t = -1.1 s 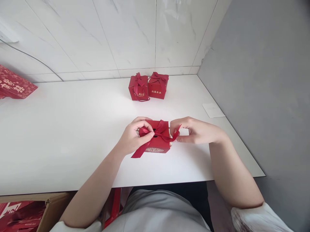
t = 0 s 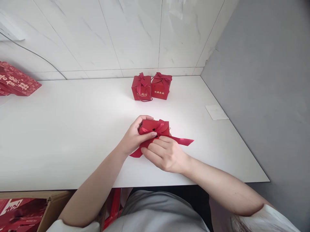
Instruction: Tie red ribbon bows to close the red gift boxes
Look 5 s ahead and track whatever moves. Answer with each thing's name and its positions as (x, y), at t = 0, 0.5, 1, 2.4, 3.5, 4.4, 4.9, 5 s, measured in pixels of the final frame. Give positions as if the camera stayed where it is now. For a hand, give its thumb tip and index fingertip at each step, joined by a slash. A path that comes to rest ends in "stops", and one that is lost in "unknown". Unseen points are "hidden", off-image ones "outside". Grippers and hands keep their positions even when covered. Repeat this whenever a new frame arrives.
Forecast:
red gift box with gold rope handles: (155, 134) (155, 135) (155, 138) (157, 140) (154, 139) (157, 138) stops
left hand: (158, 132)/(153, 120) (158, 132)/(153, 122) (150, 128)/(147, 128) (148, 129)/(147, 143) (154, 132)/(149, 136) (145, 120)/(146, 136) (149, 127)/(146, 137) (149, 127)/(146, 137)
right hand: (148, 147)/(150, 156) (145, 153)/(151, 161) (171, 120)/(166, 115) (164, 126)/(171, 139) (163, 126)/(167, 138) (165, 117)/(167, 135) (163, 124)/(167, 136) (164, 125)/(166, 136)

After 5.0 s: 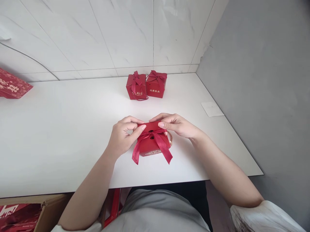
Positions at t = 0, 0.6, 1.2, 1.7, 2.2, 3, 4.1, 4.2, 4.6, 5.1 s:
red gift box with gold rope handles: (153, 139) (152, 139) (148, 137) (148, 140) (149, 138) (150, 139) (152, 129) stops
red satin ribbon: (152, 134) (152, 132) (145, 133) (144, 132) (149, 132) (150, 132) (154, 123) (153, 123) stops
left hand: (144, 127)/(142, 137) (144, 123)/(145, 132) (136, 116)/(138, 131) (137, 120)/(140, 124) (127, 139)/(130, 139) (137, 139)/(147, 129) (151, 125)/(148, 123) (151, 125)/(149, 123) (151, 125)/(150, 124) (151, 126)/(151, 125)
right hand: (159, 124)/(162, 135) (161, 116)/(160, 123) (144, 154)/(133, 148) (150, 143)/(144, 136) (159, 118)/(158, 125) (160, 118)/(156, 117) (157, 124)/(161, 123) (154, 130)/(160, 126) (156, 131)/(158, 126) (158, 128)/(159, 129)

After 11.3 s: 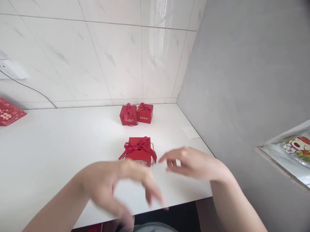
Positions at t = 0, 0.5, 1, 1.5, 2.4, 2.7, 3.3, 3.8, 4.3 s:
red gift box with gold rope handles: (139, 152) (139, 152) (139, 153) (139, 152) (137, 161) stops
red satin ribbon: (139, 147) (139, 147) (139, 146) (139, 146) (137, 156) stops
right hand: (169, 171)/(161, 173) (150, 133)/(144, 136) (147, 142)/(147, 145) (145, 145)/(149, 147) (147, 142)/(148, 143) (143, 151)/(139, 145) (143, 148)/(140, 146) (142, 150)/(141, 151) (144, 148)/(137, 148)

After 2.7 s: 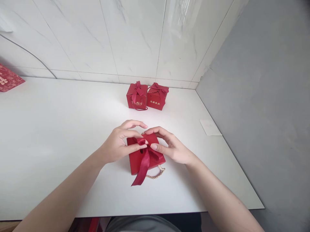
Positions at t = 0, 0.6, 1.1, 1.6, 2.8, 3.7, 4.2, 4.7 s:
red gift box with gold rope handles: (146, 155) (145, 155) (146, 157) (145, 155) (150, 146) (153, 149) (153, 149) (152, 147)
red satin ribbon: (147, 148) (147, 148) (148, 151) (146, 149) (151, 140) (155, 143) (153, 143) (152, 142)
left hand: (144, 143)/(145, 145) (145, 146)/(144, 145) (145, 144)/(143, 147) (140, 140)/(140, 144) (149, 144)/(152, 140) (151, 146)/(152, 146) (151, 145)/(151, 145) (151, 144)/(151, 145)
right hand: (152, 145)/(147, 135) (153, 141)/(149, 138) (152, 143)/(150, 145) (155, 142)/(146, 140) (159, 140)/(150, 131) (164, 141)/(160, 141) (158, 142)/(156, 145) (155, 140)/(156, 143)

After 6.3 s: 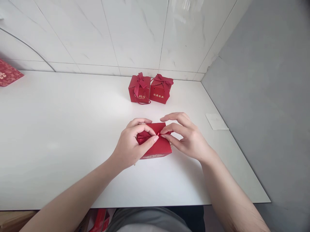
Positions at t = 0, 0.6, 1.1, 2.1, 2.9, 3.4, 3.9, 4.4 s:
red satin ribbon: (158, 135) (156, 138) (156, 138) (155, 139) (153, 139) stops
left hand: (156, 136)/(155, 138) (154, 136)/(153, 140) (154, 135)/(153, 138) (143, 136)/(141, 138) (147, 140)/(138, 149) (147, 138)/(140, 149) (143, 130)/(145, 141) (137, 120)/(138, 128)
right hand: (166, 134)/(163, 136) (164, 140)/(162, 143) (167, 147)/(168, 147) (165, 134)/(175, 141) (164, 133)/(169, 143) (163, 134)/(173, 145) (166, 130)/(168, 136) (179, 179)/(166, 178)

